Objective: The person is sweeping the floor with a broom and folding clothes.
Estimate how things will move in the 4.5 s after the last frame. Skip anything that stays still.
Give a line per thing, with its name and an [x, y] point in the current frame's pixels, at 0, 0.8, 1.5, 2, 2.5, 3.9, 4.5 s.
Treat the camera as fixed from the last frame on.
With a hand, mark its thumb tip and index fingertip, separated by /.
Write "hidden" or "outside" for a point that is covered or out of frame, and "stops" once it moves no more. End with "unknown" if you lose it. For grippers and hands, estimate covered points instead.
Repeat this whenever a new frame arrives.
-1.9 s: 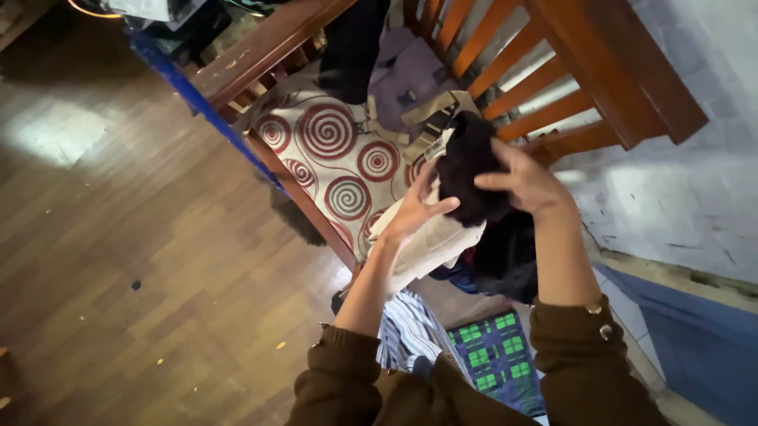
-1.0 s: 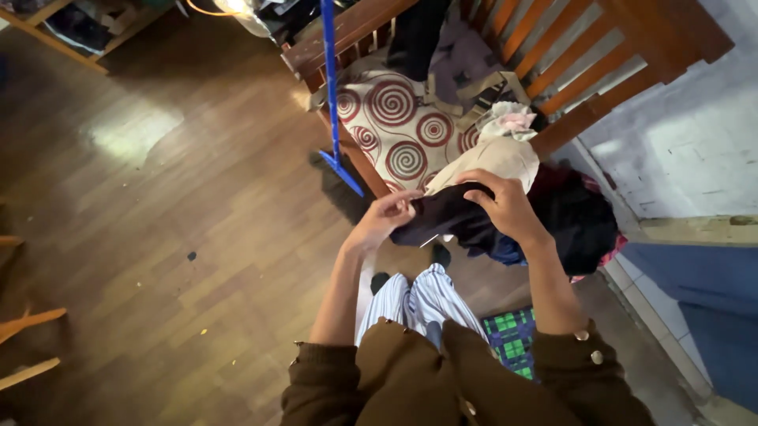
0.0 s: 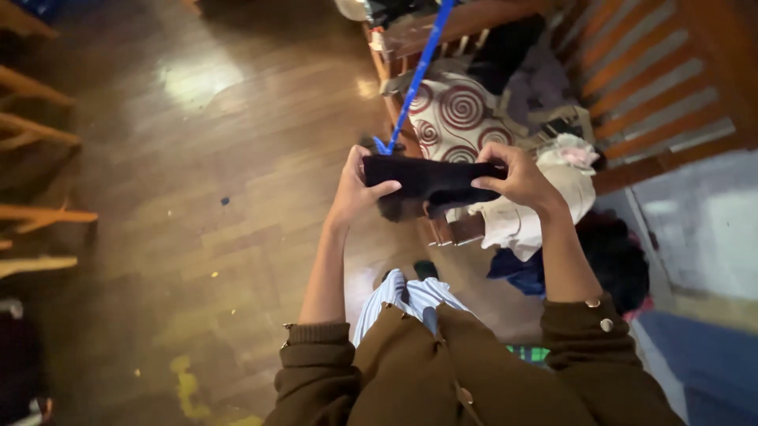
small black garment: [431, 183] [345, 191] [213, 190] [111, 138] [19, 142] outside outside
left hand: [397, 180]/[374, 164] [275, 207]/[260, 203] [132, 248]/[110, 234] [14, 192]/outside outside outside outside
right hand: [474, 185]/[486, 170] [379, 168]/[376, 150] [188, 105]/[189, 100] [26, 96]/[13, 99] outside outside outside

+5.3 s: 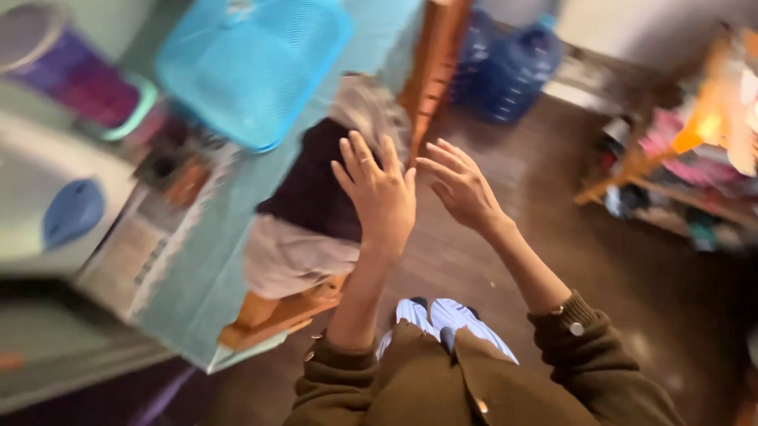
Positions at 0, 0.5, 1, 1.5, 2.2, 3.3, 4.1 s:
blue broom with black bristles: outside outside outside outside outside outside [630, 332]
left hand: [412, 169]/[382, 138] [708, 378]/[713, 359] outside outside outside outside [688, 399]/[690, 401]
right hand: [430, 183]/[420, 162] [726, 380]/[741, 368] outside outside outside outside [694, 379]/[701, 385]

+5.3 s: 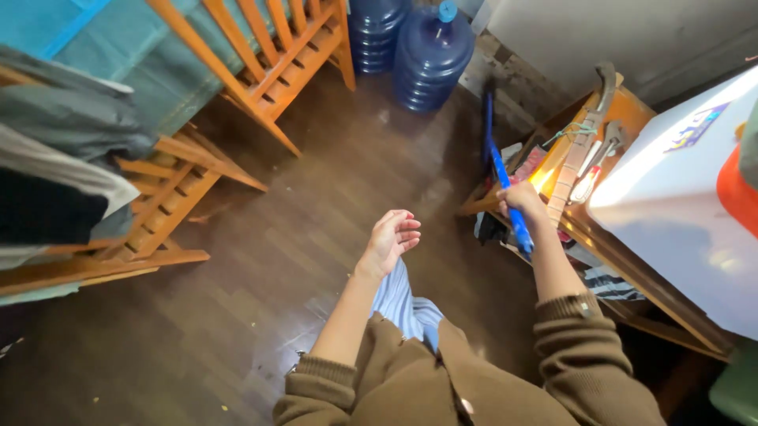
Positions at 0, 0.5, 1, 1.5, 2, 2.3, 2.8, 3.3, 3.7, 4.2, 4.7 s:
blue broom with black bristles: [500, 172] [459, 193] [438, 161] [385, 150] [347, 107] [374, 126] [426, 160] [402, 250] [380, 279] [457, 222] [376, 298]
left hand: [401, 214]/[407, 217] [392, 192]/[397, 194] [359, 184]/[366, 185] [324, 189]/[331, 189] [341, 195]/[347, 193] [344, 192]/[350, 190] [361, 243]/[368, 241] [366, 328]/[371, 324] [371, 334]/[377, 330] [385, 334]/[390, 330] [366, 349]/[370, 345]
right hand: [499, 195]/[500, 198] [467, 227]/[468, 222] [452, 188]/[452, 177] [405, 151]/[408, 151] [350, 115]/[349, 110] [408, 138]/[394, 127] [475, 187]/[473, 182] [422, 287]/[425, 287] [434, 306]/[423, 296] [464, 267]/[466, 268] [407, 313]/[407, 316]

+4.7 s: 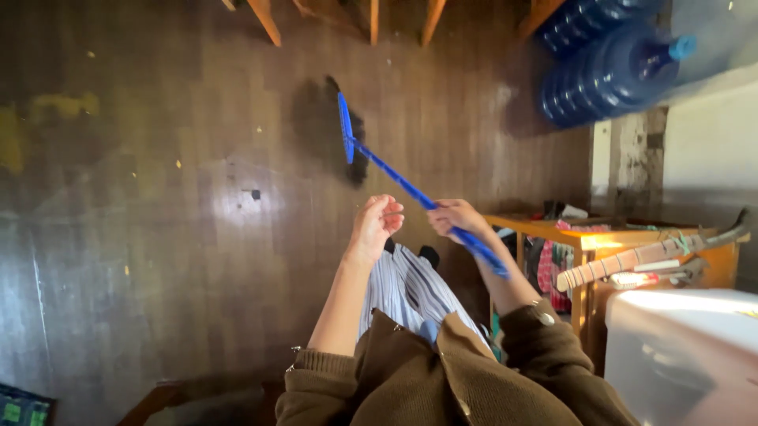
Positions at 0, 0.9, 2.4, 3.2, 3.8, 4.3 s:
blue broom with black bristles: [405, 186] [391, 174] [462, 39] [317, 163] [340, 135] [319, 62]
left hand: [384, 197]/[389, 199] [351, 168]/[357, 169] [408, 47]/[415, 52] [296, 161]/[304, 162] [275, 172]/[283, 171] [266, 126]/[273, 126]
right hand: [433, 210]/[430, 213] [421, 196]/[423, 199] [497, 63]/[506, 78] [349, 178]/[353, 189] [360, 174]/[370, 181] [338, 90]/[343, 94]

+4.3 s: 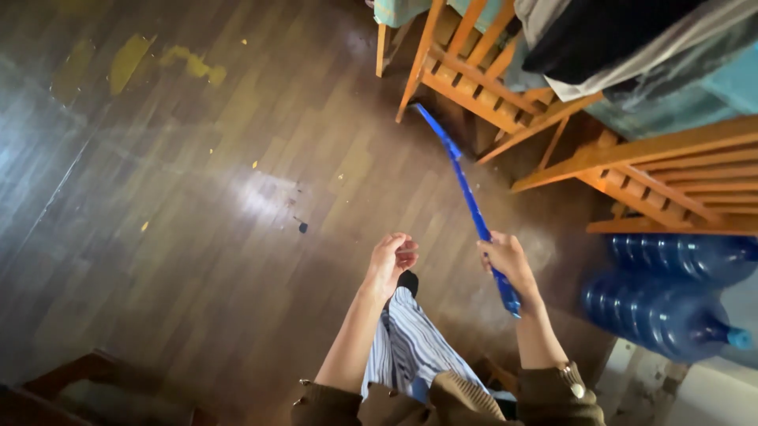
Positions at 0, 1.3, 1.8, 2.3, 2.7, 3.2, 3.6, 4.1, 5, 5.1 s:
blue broom with black bristles: [474, 211] [512, 167] [446, 201] [491, 245] [418, 284] [419, 249] [442, 295] [358, 232] [357, 219] [341, 210]
left hand: [401, 236]/[406, 238] [427, 215]/[432, 217] [419, 234]/[423, 236] [406, 266]/[412, 268] [378, 286]/[384, 287] [362, 294]/[369, 294] [352, 296]/[359, 297] [336, 288]/[342, 287] [377, 268]/[380, 263] [376, 284]/[379, 279]
right hand: [477, 241]/[479, 247] [527, 208]/[527, 212] [459, 243]/[461, 240] [509, 299]/[510, 295] [419, 322]/[421, 332] [441, 291]/[441, 293] [447, 318]/[447, 321] [395, 258]/[397, 258] [383, 218]/[389, 216] [385, 206]/[388, 204]

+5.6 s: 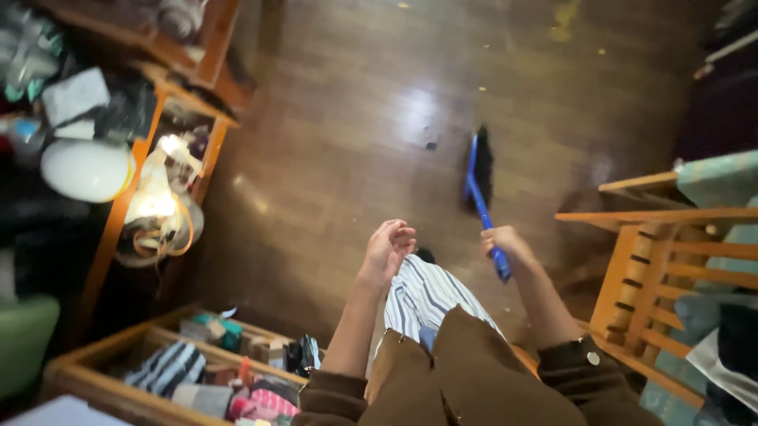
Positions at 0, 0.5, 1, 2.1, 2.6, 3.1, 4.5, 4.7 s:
blue broom with black bristles: [482, 211] [397, 229] [332, 325] [378, 313] [436, 215] [362, 286] [255, 303] [231, 255]
left hand: [397, 224]/[402, 225] [366, 278]/[370, 278] [348, 302]/[353, 298] [397, 297]/[401, 294] [394, 303]/[398, 300] [370, 335]/[375, 331] [254, 312]/[260, 309] [243, 294]/[248, 291]
right hand: [483, 234]/[487, 237] [436, 277]/[440, 273] [386, 315]/[395, 312] [431, 295]/[432, 295] [475, 205]/[480, 206] [419, 293]/[422, 287] [286, 277]/[291, 273] [257, 235]/[262, 233]

